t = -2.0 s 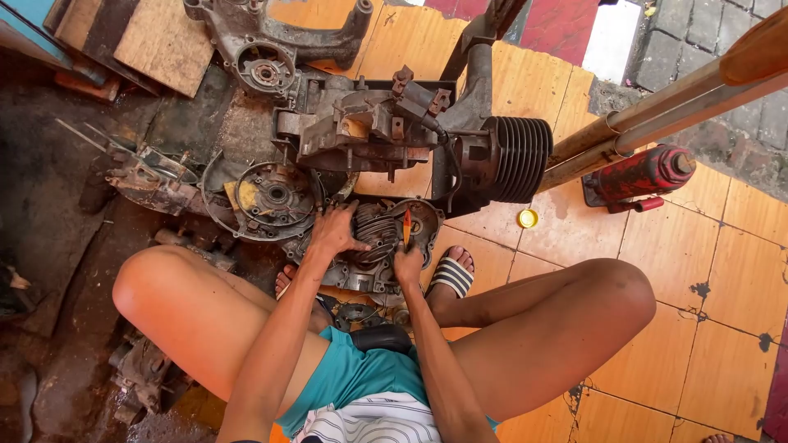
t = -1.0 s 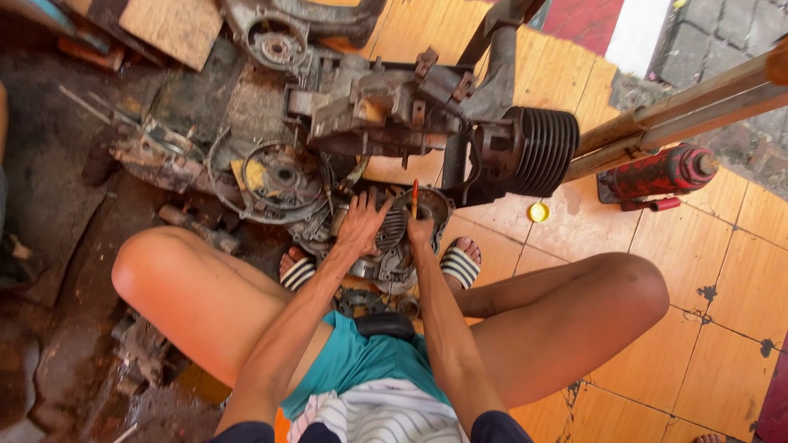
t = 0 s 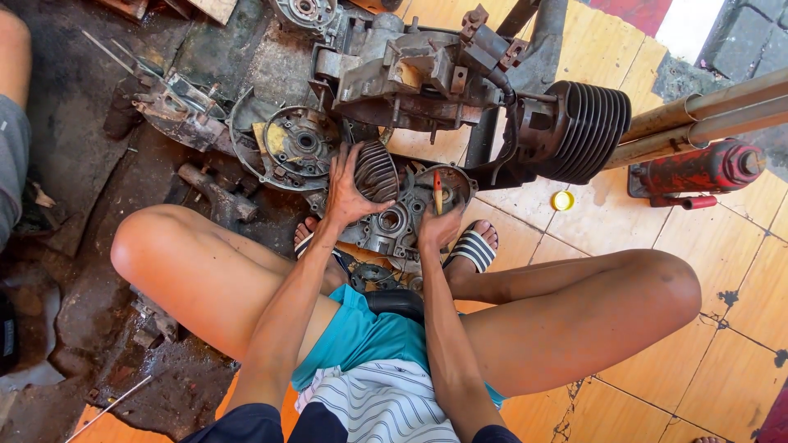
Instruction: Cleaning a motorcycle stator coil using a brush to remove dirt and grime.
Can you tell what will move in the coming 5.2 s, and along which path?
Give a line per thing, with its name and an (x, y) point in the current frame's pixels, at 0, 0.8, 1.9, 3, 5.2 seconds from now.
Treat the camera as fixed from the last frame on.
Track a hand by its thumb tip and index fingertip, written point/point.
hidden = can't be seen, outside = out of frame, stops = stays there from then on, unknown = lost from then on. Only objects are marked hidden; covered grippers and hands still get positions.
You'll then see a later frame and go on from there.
paintbrush with red-tipped wooden handle: (438, 196) (425, 171) (484, 235) (523, 212) (511, 206)
round stator plate with red coils: hidden hidden (442, 189) (454, 148) (429, 153)
dark finned cylinder head: (373, 172) (372, 170) (387, 170) (391, 161) (416, 220)
left hand: (391, 208)/(361, 144) (391, 204)/(357, 141) (399, 216)/(407, 161) (408, 189)/(395, 162) (421, 206)/(415, 203)
right hand: (433, 206)/(458, 200) (408, 182)/(417, 190) (454, 217)/(460, 221) (471, 176)/(483, 165) (455, 182)/(457, 173)

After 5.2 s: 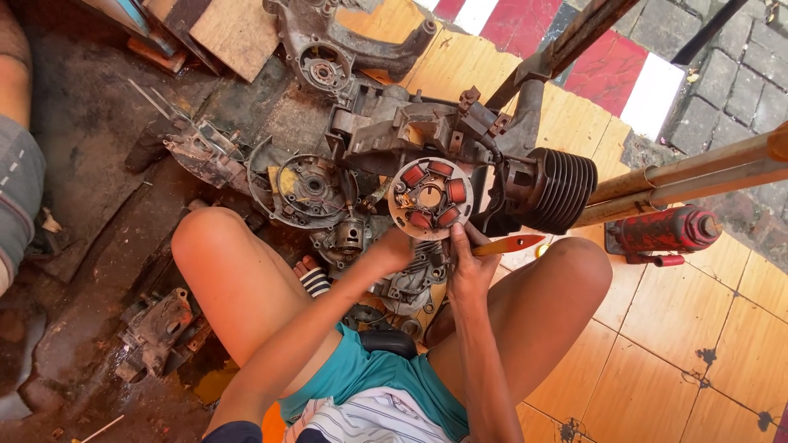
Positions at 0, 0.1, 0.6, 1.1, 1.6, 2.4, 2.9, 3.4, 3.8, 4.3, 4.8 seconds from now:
paintbrush with red-tipped wooden handle: (499, 246) (507, 244) (485, 207) (481, 242) (482, 236) (467, 247) (481, 236) (474, 249) (488, 239) (474, 255) (459, 273)
round stator plate with red coils: (430, 198) (434, 194) (398, 171) (403, 181) (423, 194) (425, 196) (427, 194) (424, 192) (424, 192) (414, 186) (407, 179)
dark finned cylinder head: (412, 260) (413, 239) stops
left hand: (417, 249)/(411, 246) (378, 191)/(409, 195) (346, 156)/(388, 146) (369, 171)/(399, 164) (401, 188)/(413, 178) (390, 200)/(390, 182) (377, 210)/(392, 183) (382, 241)/(393, 176) (377, 207)/(400, 178) (366, 229)/(381, 179) (363, 222)/(370, 175)
right hand: (451, 224)/(453, 216) (458, 220)/(458, 212) (452, 192)/(433, 198) (469, 227)/(479, 229) (452, 214)/(462, 219) (441, 225)/(446, 230) (450, 222)/(452, 222) (444, 228)/(446, 221) (450, 228)/(456, 227) (437, 241)/(446, 236) (425, 252)/(430, 242)

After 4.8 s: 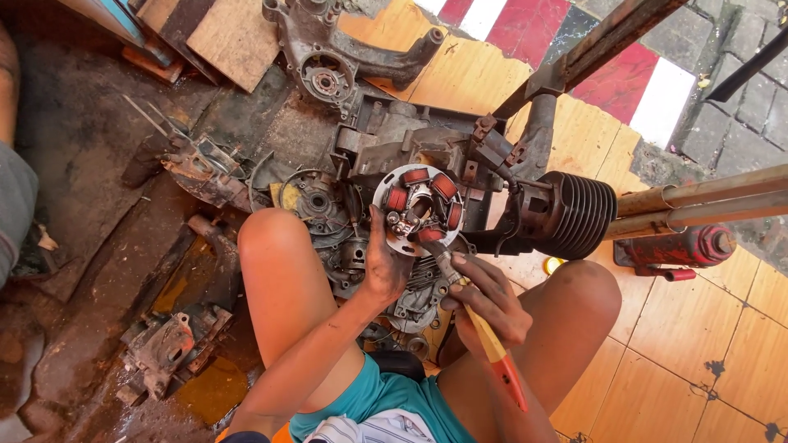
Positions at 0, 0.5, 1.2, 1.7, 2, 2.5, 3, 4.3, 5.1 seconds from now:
paintbrush with red-tipped wooden handle: (478, 326) (481, 331) (509, 300) (513, 300) (501, 305) (498, 319) (489, 328) (543, 289) (535, 289)
round stator plate with red coils: (417, 209) (419, 216) (411, 208) (420, 219) (415, 214) (411, 210) (414, 214) (423, 230) (424, 226)
left hand: (371, 257)/(377, 203) (374, 214)/(399, 193) (379, 205)/(407, 187) (386, 220)/(410, 206) (383, 212)/(407, 197) (380, 204)/(407, 192) (386, 208)/(409, 196) (398, 229)/(416, 218) (400, 219)/(417, 217)
right hand: (441, 302)/(446, 290) (440, 311)/(449, 298) (480, 286)/(477, 279) (488, 281)/(484, 276) (474, 287)/(472, 284) (461, 302)/(458, 294) (458, 306)/(457, 300) (505, 279)/(502, 267) (495, 271)/(492, 269)

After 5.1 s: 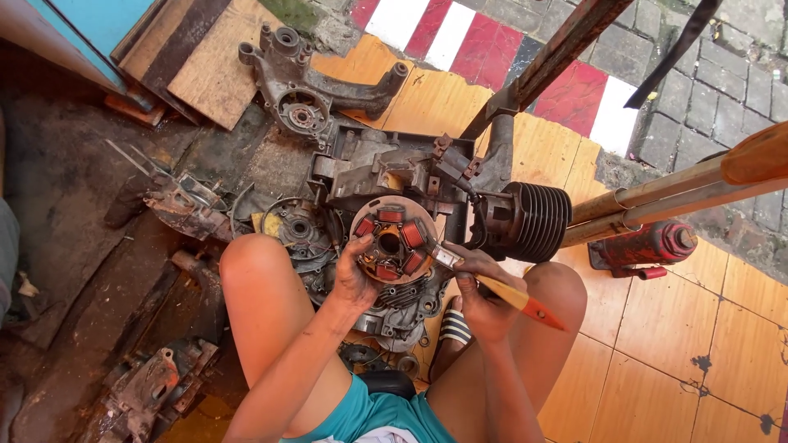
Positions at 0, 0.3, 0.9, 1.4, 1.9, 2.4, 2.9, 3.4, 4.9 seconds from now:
paintbrush with red-tipped wooden handle: (492, 284) (480, 291) (467, 301) (457, 301) (459, 309) (458, 304) (438, 319) (471, 302) (472, 314)
round stator plate with red coils: (394, 240) (390, 237) (384, 226) (379, 225) (384, 226) (384, 226) (384, 223) (388, 228) (405, 243)
left hand: (370, 235)/(387, 232) (361, 230)/(380, 226) (356, 222)/(379, 211) (351, 220)/(377, 210) (358, 225)/(378, 222) (358, 227)/(379, 221) (360, 225)/(381, 221) (367, 228)/(384, 221) (402, 254)/(399, 220)
right hand: (454, 270)/(453, 271) (449, 275)/(449, 275) (433, 286)/(433, 282) (427, 288)/(425, 284) (426, 290)/(425, 291) (429, 284)/(428, 282) (407, 297)/(408, 293) (441, 279)/(437, 283) (442, 281)/(439, 286)

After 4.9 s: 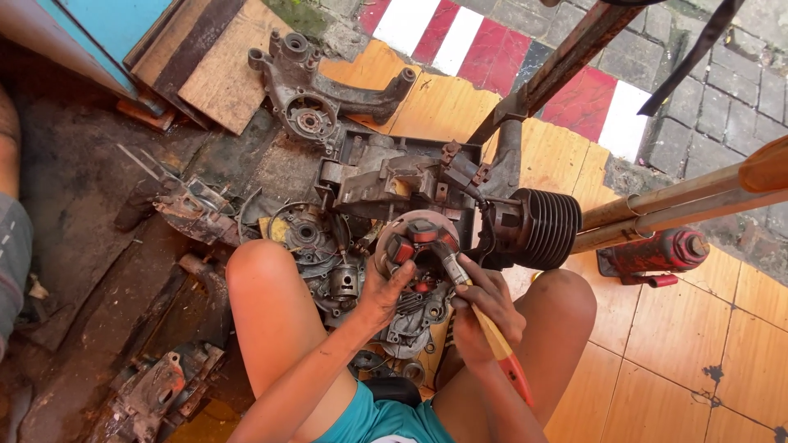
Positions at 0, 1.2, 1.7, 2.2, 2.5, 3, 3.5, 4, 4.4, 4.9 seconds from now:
paintbrush with red-tipped wooden handle: (484, 324) (481, 316) (496, 310) (494, 318) (499, 307) (498, 302) (476, 318) (472, 313) (468, 319) (457, 327)
round stator plate with red coils: (416, 250) (413, 245) (405, 246) (401, 244) (403, 247) (400, 248) (396, 239) (396, 237) (396, 234) (396, 230)
left hand: (413, 261)/(410, 226) (400, 246)/(399, 215) (382, 241)/(393, 227) (375, 241)/(382, 235) (378, 242)/(390, 235) (375, 242)/(383, 237) (371, 236)/(384, 228) (372, 234)/(385, 226) (370, 232)/(384, 226) (365, 234)/(397, 218)
right hand: (453, 290)/(450, 295) (461, 284)/(460, 288) (475, 282)/(470, 287) (465, 291)/(462, 295) (474, 284)/(470, 290) (467, 281)/(463, 280) (446, 289)/(446, 291) (444, 286)/(446, 284) (438, 294)/(436, 296) (432, 296)/(431, 297)

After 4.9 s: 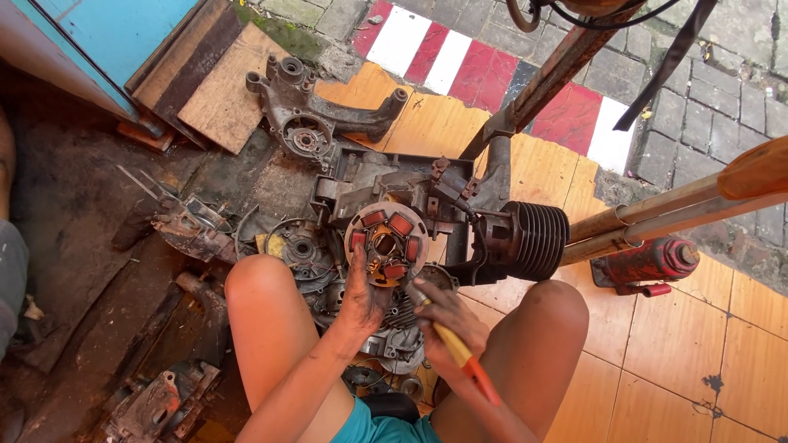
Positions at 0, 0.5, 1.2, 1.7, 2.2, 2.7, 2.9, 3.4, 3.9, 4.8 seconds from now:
paintbrush with red-tipped wooden handle: (448, 337) (448, 328) (455, 327) (462, 315) (478, 325) (481, 319) (483, 307) (480, 267) (481, 273) (464, 265)
round stator plate with red coils: (387, 244) (383, 240) (382, 238) (385, 237) (394, 251) (413, 264) (410, 261) (390, 252) (403, 257) (394, 235)
left hand: (357, 248)/(388, 231) (333, 251)/(386, 230) (335, 242)/(383, 222) (344, 237)/(379, 223) (398, 267)/(388, 235) (422, 279)/(419, 265) (427, 280)/(413, 250) (411, 271)/(403, 245) (420, 271)/(411, 236) (412, 254)/(399, 240)
right hand: (422, 307)/(422, 308) (425, 302)/(423, 302) (427, 302)/(426, 305) (426, 298)/(427, 295) (448, 295)/(447, 295) (455, 298)/(451, 291) (456, 279)/(454, 278) (420, 266)/(431, 255) (426, 262)/(440, 263) (425, 258)/(431, 256)

